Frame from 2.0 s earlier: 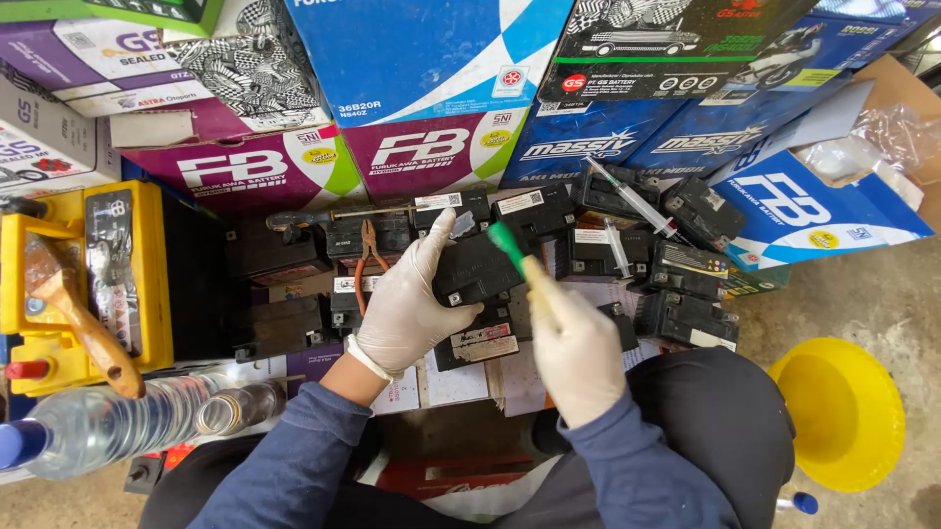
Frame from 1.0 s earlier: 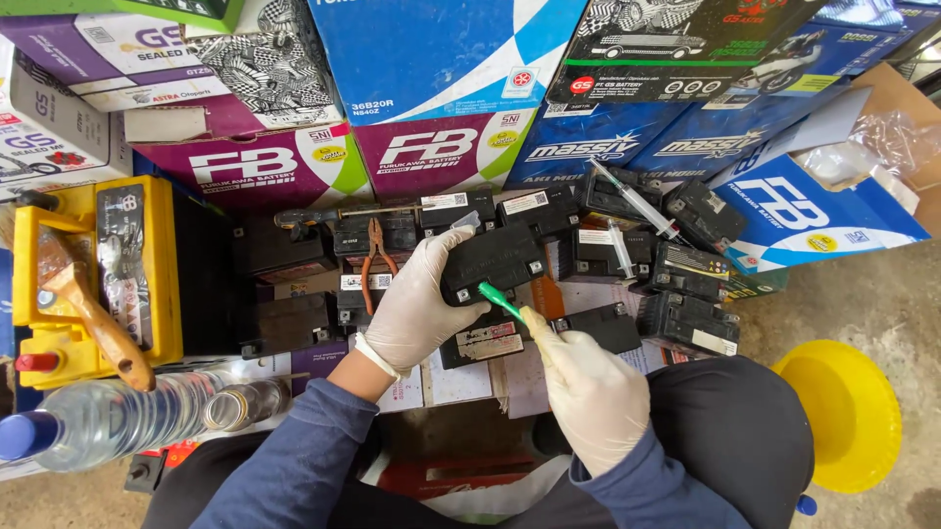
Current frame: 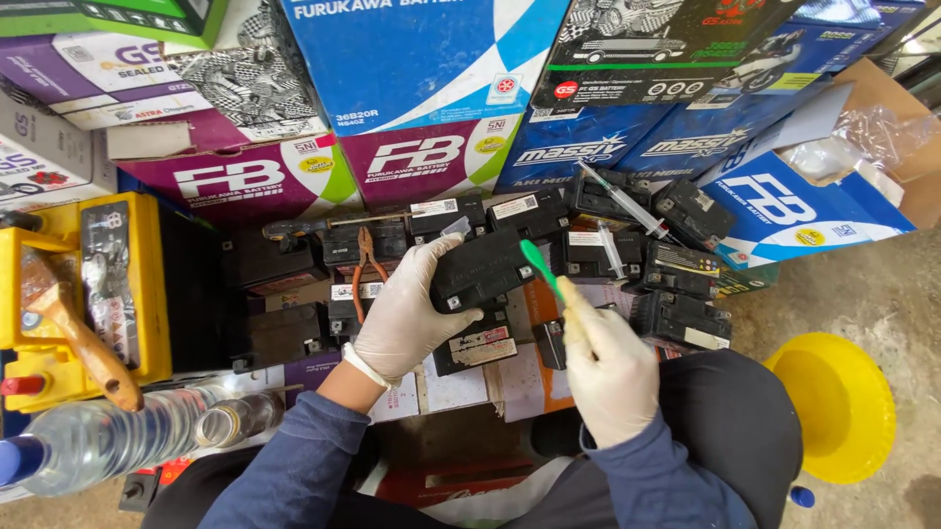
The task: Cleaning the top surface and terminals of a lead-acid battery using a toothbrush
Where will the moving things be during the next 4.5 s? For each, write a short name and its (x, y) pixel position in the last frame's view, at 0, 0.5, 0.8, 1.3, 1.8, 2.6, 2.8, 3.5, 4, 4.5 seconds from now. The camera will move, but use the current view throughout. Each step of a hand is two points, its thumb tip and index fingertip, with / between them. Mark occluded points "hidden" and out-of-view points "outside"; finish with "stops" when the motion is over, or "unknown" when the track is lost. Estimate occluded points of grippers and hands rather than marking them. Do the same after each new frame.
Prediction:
green toothbrush: (551, 279) (510, 309) (528, 290) (501, 279) (506, 277) (477, 294) (486, 290) (528, 271) (476, 312) (515, 292)
left hand: (478, 316)/(459, 239) (484, 329)/(442, 207) (471, 315)/(451, 229) (461, 284)/(436, 224) (452, 278)/(431, 222) (440, 276)/(441, 227) (446, 274)/(441, 227) (442, 270)/(437, 223) stops
right hand: (573, 316)/(569, 281) (536, 340)/(520, 314) (550, 323)/(539, 297) (523, 315)/(514, 287) (523, 312)/(520, 280) (490, 328)/(495, 295) (506, 324)/(499, 297) (540, 305)/(540, 275) (495, 339)/(485, 314) (534, 326)/(532, 299)

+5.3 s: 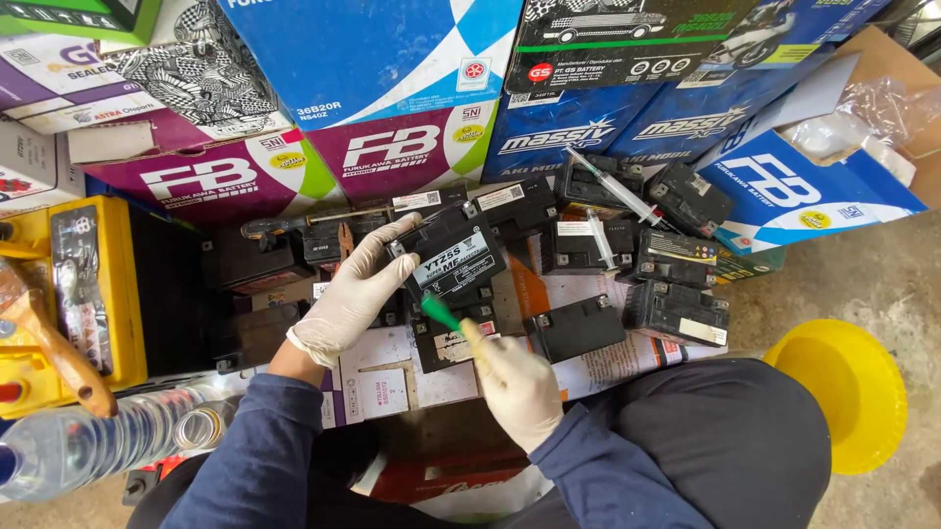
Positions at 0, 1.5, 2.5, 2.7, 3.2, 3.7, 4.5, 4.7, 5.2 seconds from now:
green toothbrush: (460, 329) (449, 332) (452, 289) (526, 248) (528, 252) (540, 286) (508, 283) (496, 284) (507, 277)
black YTZ5S battery: (448, 254) (446, 255) (447, 256) (449, 259) (455, 272) (468, 286) (446, 274) stops
left hand: (413, 259)/(419, 218) (413, 256)/(421, 219) (439, 278)/(388, 199) (451, 296)/(393, 197) (421, 314)/(427, 232) (427, 337)/(464, 286) (423, 321)/(414, 247) (427, 320)/(409, 241) (438, 313)/(433, 258)
right hand: (477, 353)/(471, 325) (471, 352)/(463, 326) (472, 316)/(462, 288) (541, 282)/(535, 247) (543, 284)/(540, 250) (553, 318)/(547, 281) (517, 326)/(523, 284) (514, 319)/(515, 281) (526, 311)/(522, 272)

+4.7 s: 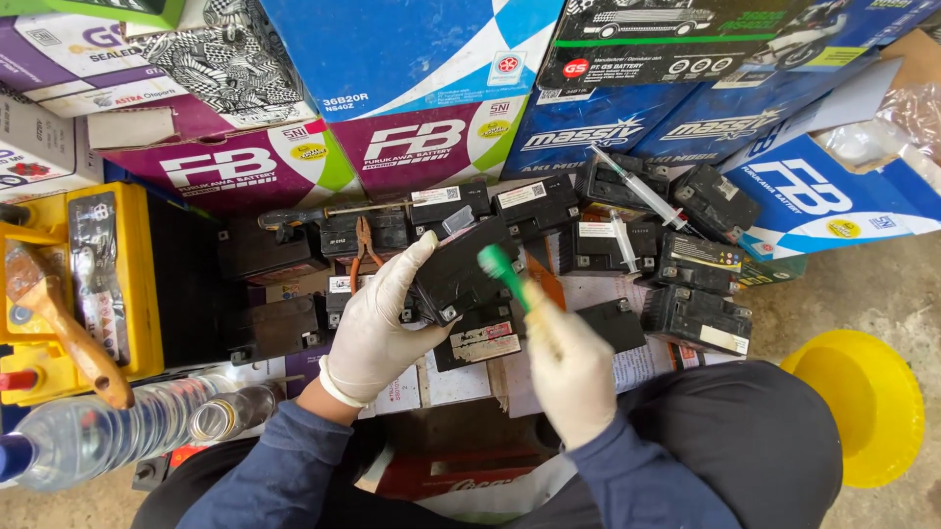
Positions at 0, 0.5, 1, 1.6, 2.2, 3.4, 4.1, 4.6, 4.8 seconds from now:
green toothbrush: (516, 287) (529, 280) (518, 273) (482, 304) (487, 291) (480, 296) (551, 252) (597, 240) (572, 247)
black YTZ5S battery: (466, 272) (465, 267) (470, 275) (472, 271) (469, 270) (470, 271) (490, 256) (460, 289) (421, 360)
left hand: (444, 320)/(430, 240) (455, 314)/(454, 259) (463, 321)/(441, 240) (466, 319)/(434, 227) (476, 315)/(420, 217) (482, 315)/(409, 201) (506, 304)/(453, 194) (476, 333)/(448, 245) (441, 399)/(411, 308)
right hand: (533, 323)/(536, 285) (546, 315)/(545, 276) (540, 308)/(537, 269) (503, 338)/(494, 299) (510, 327)/(501, 287) (506, 324)/(491, 291) (571, 280)/(556, 248) (612, 269)/(604, 237) (586, 282)/(581, 245)

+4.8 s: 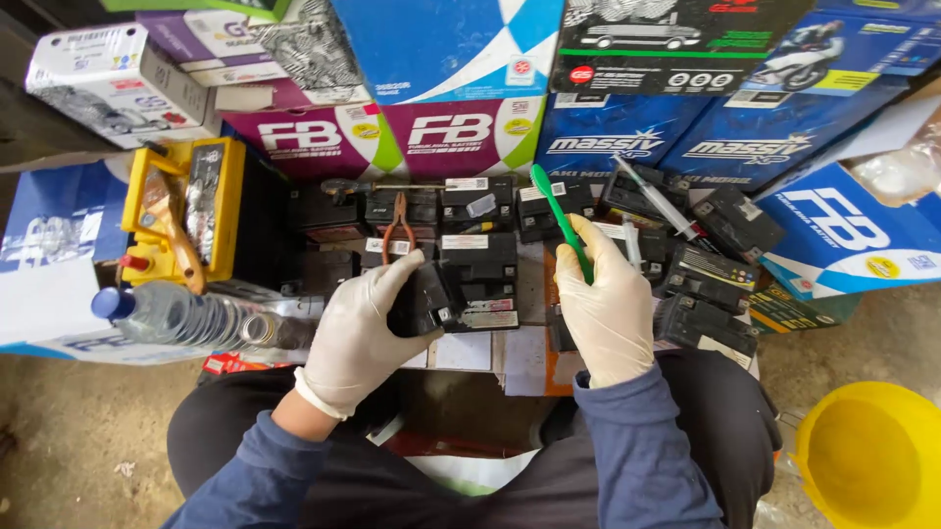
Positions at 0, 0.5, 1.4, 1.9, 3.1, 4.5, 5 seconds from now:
green toothbrush: (562, 219) (521, 228) (485, 243) (488, 242) (497, 227) stops
black YTZ5S battery: (422, 300) (392, 319) (411, 314) stops
black battery with handwritten white label: (385, 257) (385, 257) (385, 257) (385, 257) (385, 257) (408, 258) (411, 260)
orange-handled pliers: (398, 226) (398, 226) (398, 226) (398, 226) (327, 237) (316, 233) (316, 233)
left hand: (435, 339)/(420, 253) (398, 361)/(403, 284) (416, 349)/(427, 287) (393, 256)/(385, 235) (314, 249)/(316, 236) (417, 291)/(425, 225) (415, 294)/(430, 238)
right hand: (568, 249)/(572, 220) (527, 253)/(526, 233) (495, 264)/(487, 246) (497, 262)/(497, 241) (507, 250)/(499, 233) (515, 251)/(511, 231) (515, 250)/(509, 229)

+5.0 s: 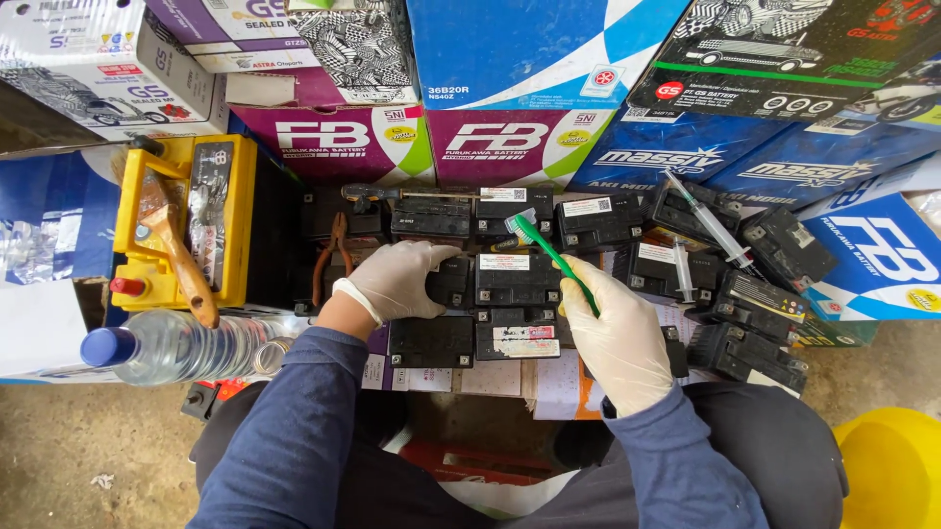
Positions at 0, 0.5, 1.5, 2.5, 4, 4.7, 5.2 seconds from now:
green toothbrush: (557, 259) (575, 252) (603, 249) (541, 313) (555, 303) (574, 278) (519, 276)
black battery with handwritten white label: (440, 279) (434, 264) (540, 262) (529, 264) stops
left hand: (440, 314)/(455, 252) (436, 300)/(433, 235) (543, 303)/(553, 224) (509, 313)/(499, 234) (499, 316)/(492, 240) (498, 312)/(495, 236) (498, 317)/(481, 187)
right hand: (570, 284)/(562, 260) (587, 276)/(580, 253) (618, 282)/(610, 246) (558, 356)/(547, 323) (574, 349)/(565, 321) (589, 318)/(581, 282) (534, 320)/(526, 285)

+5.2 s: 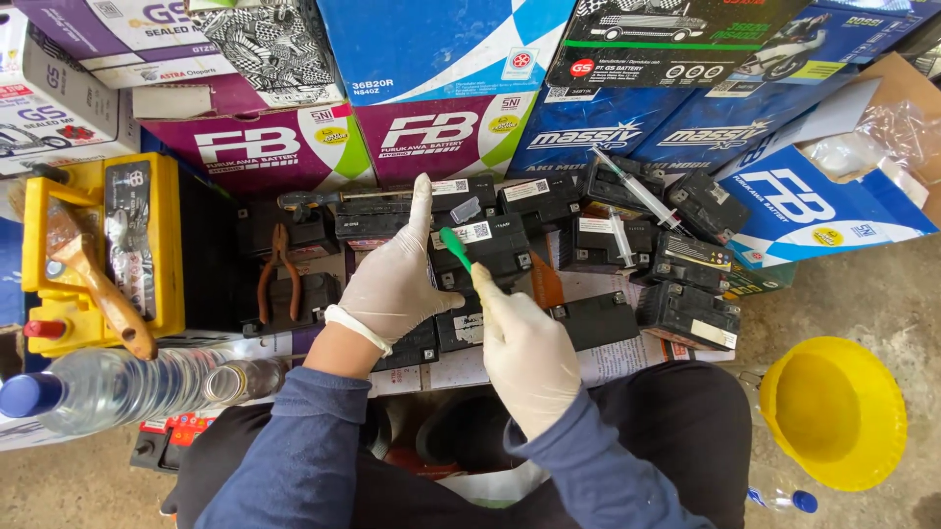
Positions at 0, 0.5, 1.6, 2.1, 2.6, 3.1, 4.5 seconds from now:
green toothbrush: (469, 264) (497, 252) (490, 309) (448, 298) (469, 284) (499, 305) (502, 251)
left hand: (456, 309)/(420, 183) (460, 305)/(413, 179) (456, 306)/(432, 243) (451, 306)/(430, 249) (455, 309)/(426, 230) (413, 271)/(427, 227) (273, 152)/(252, 144)
right hand: (490, 304)/(477, 272) (515, 295)/(510, 253) (514, 348)/(504, 315) (481, 333)/(458, 300) (500, 315)/(482, 284) (532, 315)/(517, 306) (528, 295)/(515, 255)

